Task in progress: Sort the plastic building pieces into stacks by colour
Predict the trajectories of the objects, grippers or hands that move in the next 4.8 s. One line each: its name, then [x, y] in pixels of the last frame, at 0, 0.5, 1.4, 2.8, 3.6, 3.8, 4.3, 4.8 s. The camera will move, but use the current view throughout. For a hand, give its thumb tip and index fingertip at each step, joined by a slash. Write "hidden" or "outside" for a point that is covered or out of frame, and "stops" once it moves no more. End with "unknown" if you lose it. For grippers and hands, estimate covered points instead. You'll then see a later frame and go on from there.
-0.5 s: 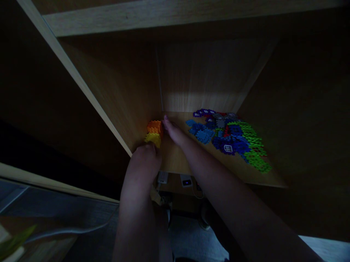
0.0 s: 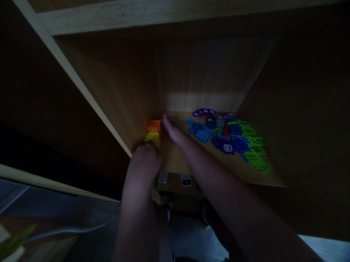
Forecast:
light blue square building piece: hidden hidden hidden hidden hidden hidden [197, 142] [189, 141]
light blue square building piece: [203, 135] [203, 135] [203, 135] [203, 135] [203, 135] [203, 135] [201, 145] [199, 149]
left hand: [152, 150]/[154, 153] [153, 153]/[156, 157] [162, 157]/[165, 162] unknown

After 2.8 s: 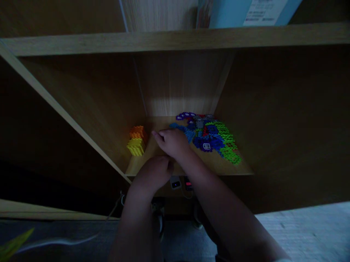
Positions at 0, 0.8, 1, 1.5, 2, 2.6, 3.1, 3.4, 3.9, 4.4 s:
light blue square building piece: hidden hidden hidden [180, 144] [173, 144] [171, 148] [178, 151] [179, 151] [178, 152] hidden
light blue square building piece: [184, 138] [184, 138] [184, 138] [182, 147] [182, 150] [183, 149] [183, 148] [180, 149] stops
right hand: [152, 131]/[160, 142] [191, 150]/[188, 140] [190, 151]/[187, 143] [186, 155]/[183, 154] [185, 158]/[185, 155] [186, 155]/[187, 153] [188, 154]/[187, 150] [185, 154]/[184, 149] [183, 156]/[182, 150] [181, 155]/[182, 147]

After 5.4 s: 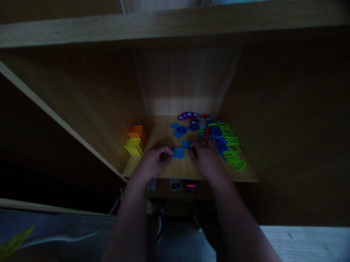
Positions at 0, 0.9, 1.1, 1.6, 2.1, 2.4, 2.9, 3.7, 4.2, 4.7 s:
light blue square building piece: [186, 145] [178, 151] stops
dark blue square building piece: [182, 130] [182, 130] [182, 130] [182, 130] [182, 130] [182, 130] [182, 129] [194, 126] hidden hidden
right hand: [190, 150]/[190, 149] [182, 157]/[185, 154] [182, 158]/[185, 154] [182, 158]/[183, 154] [184, 153]/[185, 152] [191, 146]/[187, 147] [186, 134]/[184, 132] [198, 124]/[198, 124] [180, 137]/[177, 137] [176, 139]/[174, 137]

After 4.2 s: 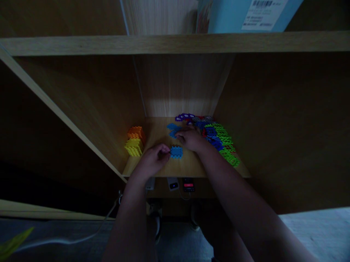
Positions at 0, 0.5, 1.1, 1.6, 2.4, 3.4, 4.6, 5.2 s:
light blue square building piece: [174, 135] [171, 135] [173, 136] [177, 138] [176, 146] [176, 150] [171, 142] [170, 142]
left hand: [169, 155]/[170, 153] [169, 155]/[170, 154] [169, 154]/[170, 153] [169, 155]/[170, 153] [173, 159]/[168, 148] [171, 158]/[170, 149] [166, 150]/[163, 144] [164, 149]/[163, 145]
right hand: [178, 137]/[175, 138] [174, 139]/[172, 137] [175, 139]/[176, 138] [179, 142]/[180, 139] [179, 152]/[187, 145] [180, 158]/[185, 150] [175, 150]/[179, 143] [174, 149]/[178, 142]

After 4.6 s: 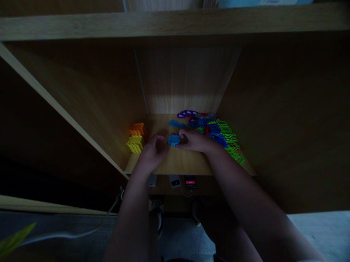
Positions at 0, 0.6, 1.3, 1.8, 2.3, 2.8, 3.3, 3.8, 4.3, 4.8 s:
left hand: [168, 147]/[165, 141] [167, 146]/[165, 142] [168, 146]/[167, 143] [168, 146]/[167, 143] [168, 146]/[167, 143] [167, 148]/[169, 145] stops

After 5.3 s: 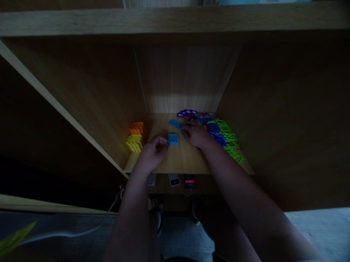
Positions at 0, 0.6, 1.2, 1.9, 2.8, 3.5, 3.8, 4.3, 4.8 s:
light blue square building piece: [180, 127] [180, 130] [174, 135] stops
light blue square building piece: [173, 122] [173, 122] [173, 122] [173, 122] [173, 122] [173, 122] [173, 122] [177, 128] [178, 130]
right hand: [183, 132]/[182, 131] [183, 134]/[185, 132] [177, 141]/[181, 136] [176, 142]/[180, 137] [175, 142]/[180, 138] [180, 132]/[176, 130] [180, 130]/[176, 130] [180, 133]/[179, 131] [181, 133]/[181, 133]

